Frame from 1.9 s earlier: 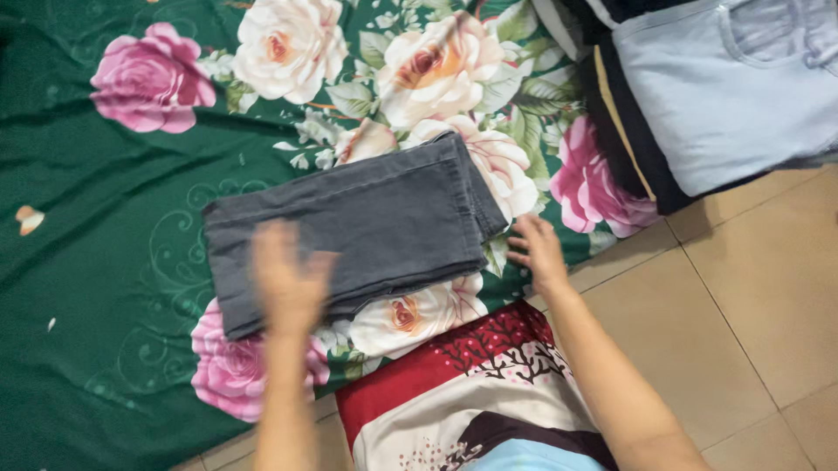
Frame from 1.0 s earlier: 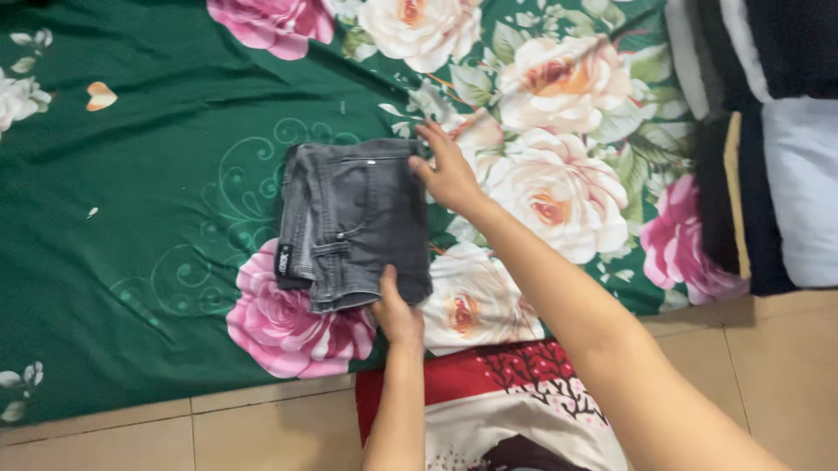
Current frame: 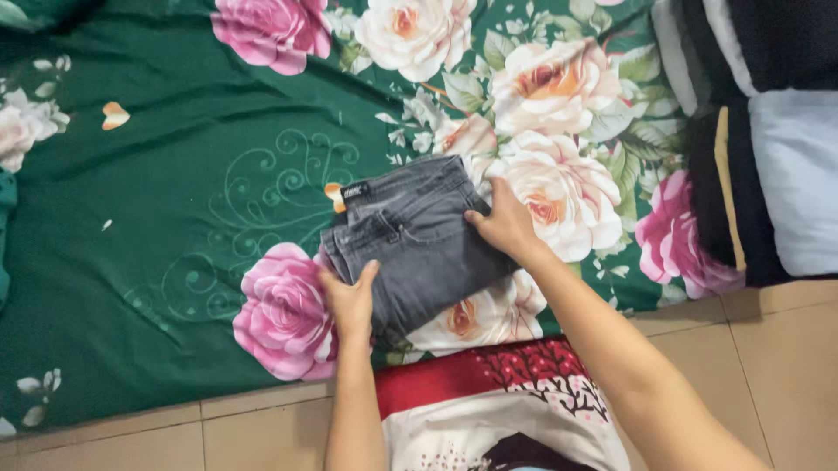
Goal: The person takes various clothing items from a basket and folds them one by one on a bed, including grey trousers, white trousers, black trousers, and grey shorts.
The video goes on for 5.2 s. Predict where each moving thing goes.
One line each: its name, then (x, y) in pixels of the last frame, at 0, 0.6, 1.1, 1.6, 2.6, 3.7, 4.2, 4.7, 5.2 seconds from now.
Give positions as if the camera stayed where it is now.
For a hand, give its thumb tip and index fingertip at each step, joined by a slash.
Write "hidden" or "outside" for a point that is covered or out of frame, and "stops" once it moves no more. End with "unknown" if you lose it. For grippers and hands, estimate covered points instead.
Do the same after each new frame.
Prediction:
dark grey trousers: (419, 246) (415, 249) (426, 244) (414, 249) (768, 127) outside (802, 174) stops
left hand: (369, 255)/(322, 246) (362, 226)/(345, 213) (408, 218)/(385, 184) (400, 219)/(390, 193) (425, 233)/(415, 209) (618, 279)/(627, 237) (483, 260)/(464, 226) (199, 280)/(158, 266) (217, 268)/(179, 256)
right hand: (467, 202)/(484, 173) (399, 216)/(399, 196) (404, 181)/(411, 169) (415, 210)/(415, 168) outside outside (525, 215)/(537, 184) (340, 234)/(351, 195) outside

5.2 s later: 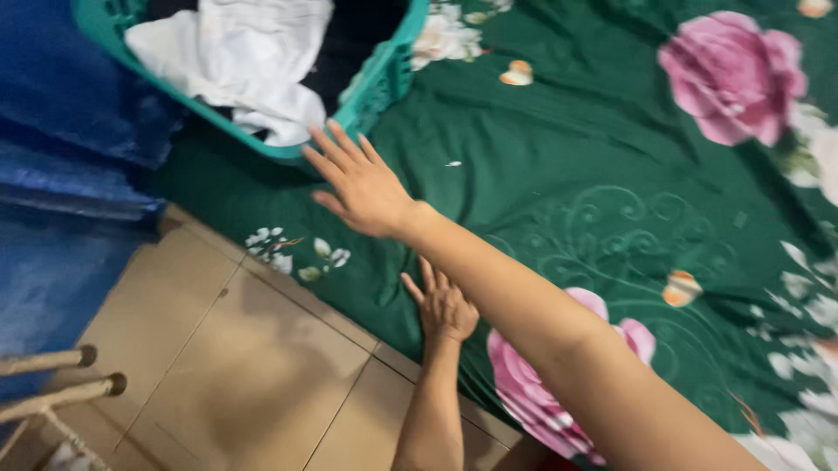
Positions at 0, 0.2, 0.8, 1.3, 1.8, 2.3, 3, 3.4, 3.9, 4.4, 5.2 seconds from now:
teal plastic laundry basket: (255, 59) (277, 72) (275, 168) (287, 169) (304, 194) stops
white trousers: (255, 59) (255, 59) (255, 59) (255, 59) (293, 176) (779, 392) (605, 408) (589, 386) outside outside outside
left hand: (479, 283)/(457, 250) (488, 284)/(468, 253) (408, 297)/(382, 268) (398, 207)/(376, 210) (324, 188)/(323, 185) outside outside (538, 435)/(532, 418) (495, 423)/(523, 376) (611, 419)/(604, 404) (562, 388)/(576, 387)
right hand: (327, 198)/(320, 149) (305, 182)/(310, 147) (513, 174)/(506, 133) (611, 294)/(639, 254) (599, 306)/(623, 260) outside/(789, 382) (687, 428)/(706, 401) (709, 438)/(723, 426) outside outside outside

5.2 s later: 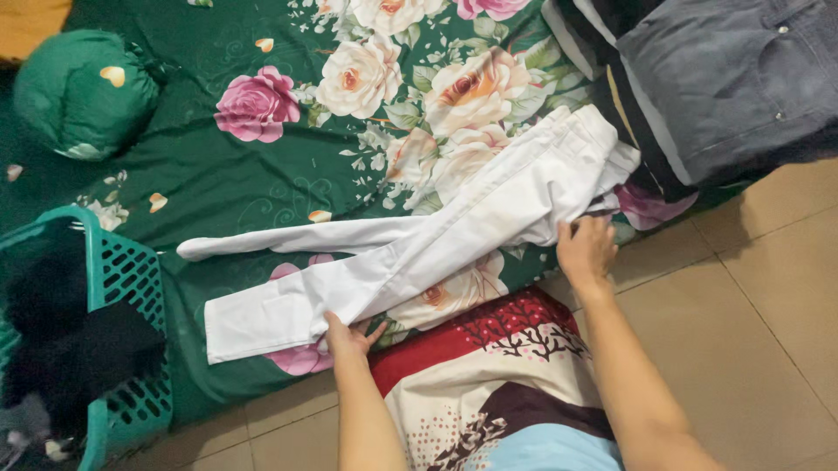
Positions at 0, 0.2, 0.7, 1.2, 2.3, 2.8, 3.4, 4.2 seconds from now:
white trousers: (445, 235) (428, 250) (405, 231) (359, 107) (370, 245) (371, 239) (371, 210) (394, 252)
left hand: (325, 312)/(347, 305) (324, 315)/(349, 311) (298, 264)/(305, 262) (219, 180)/(206, 169) (214, 355)/(219, 343) (188, 362)/(143, 375) (290, 173)/(291, 165) (214, 346)/(214, 330)
right hand: (560, 227)/(576, 224) (526, 207)/(529, 186) (498, 203)/(486, 171) (486, 97)/(454, 86) (506, 253)/(477, 224) (492, 182)/(481, 163) (502, 132)/(494, 115) (557, 236)/(516, 226)

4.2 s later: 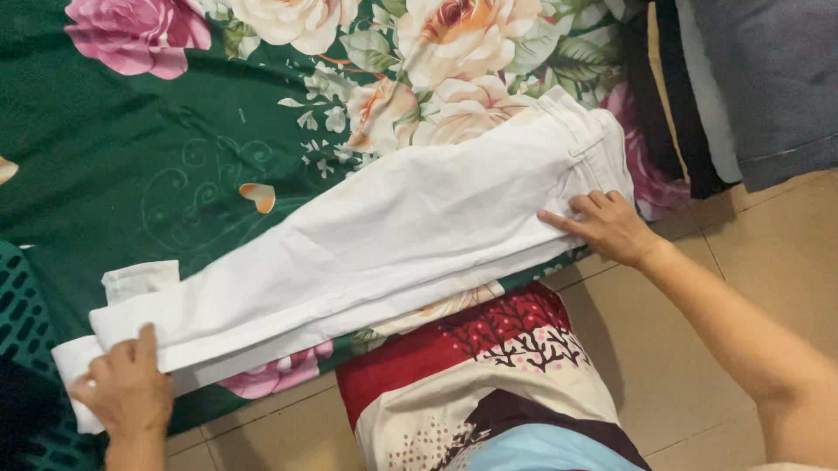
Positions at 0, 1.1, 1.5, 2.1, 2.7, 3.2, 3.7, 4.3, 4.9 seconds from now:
white trousers: (386, 242) (350, 254) (404, 252) (430, 238) (369, 234) (376, 227) stops
left hand: (145, 363)/(140, 344) (40, 361)/outside (145, 391)/(112, 387) (110, 364)/(90, 354) (106, 363)/(67, 343) (299, 276)/(251, 276) (282, 255)/(231, 256) (340, 228)/(290, 226) (302, 240)/(266, 222)
right hand: (583, 227)/(539, 215) (622, 178)/(647, 160) (620, 178)/(666, 148) (655, 144)/(657, 139) (409, 212)/(410, 159) (431, 194)/(440, 156) (435, 204)/(446, 162) (460, 209)/(467, 164) (453, 159)/(456, 136)

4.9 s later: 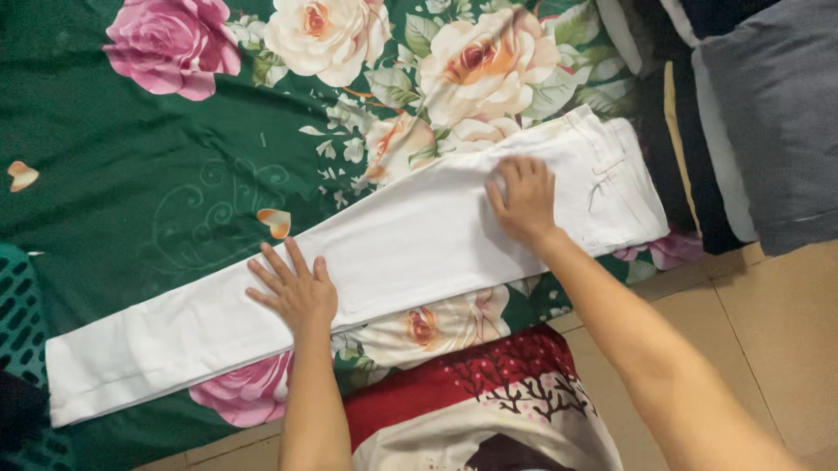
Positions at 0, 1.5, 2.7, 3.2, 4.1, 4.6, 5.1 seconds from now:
white trousers: (386, 249) (386, 249) (386, 249) (401, 250) (524, 194) (501, 203) (392, 221)
left hand: (321, 257)/(287, 235) (426, 282)/(406, 247) (306, 292)/(267, 281) (152, 368)/(147, 378) (470, 271)/(484, 231) (375, 241)/(356, 233) (269, 224)/(222, 202)
right hand: (485, 189)/(491, 166) (460, 225)/(472, 182) (473, 236)/(477, 192) (455, 250)/(462, 207) (628, 185)/(616, 169) (646, 174)/(626, 165) (543, 238)/(550, 223)

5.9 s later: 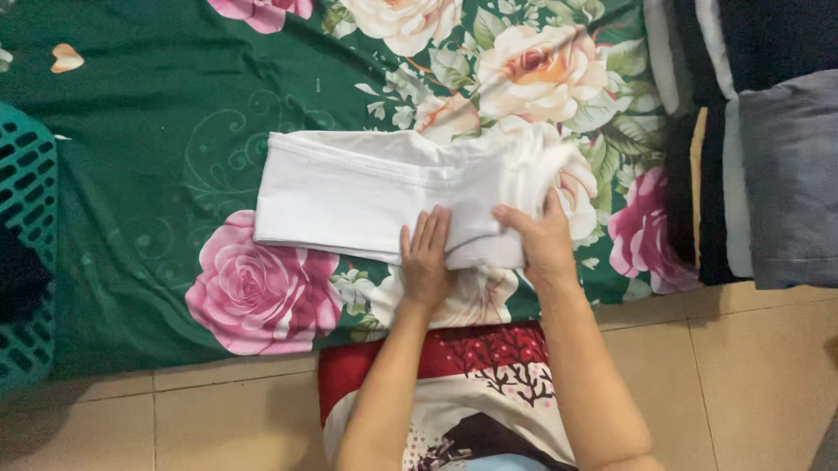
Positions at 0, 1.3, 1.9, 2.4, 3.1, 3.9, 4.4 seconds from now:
white trousers: (399, 196) (394, 233) (400, 234) (394, 224) (390, 231) (377, 210) (400, 238)
left hand: (458, 266)/(442, 215) (388, 252)/(335, 231) (360, 231)/(322, 208) (321, 206)/(307, 204) (392, 196)/(382, 164) (419, 254)/(398, 219) (367, 256)/(353, 249)
right hand: (496, 214)/(517, 182) (419, 209)/(409, 199) (424, 164)/(423, 147) (424, 146)/(424, 139) (400, 170)/(395, 132) (408, 208)/(414, 169) (433, 213)/(432, 208)

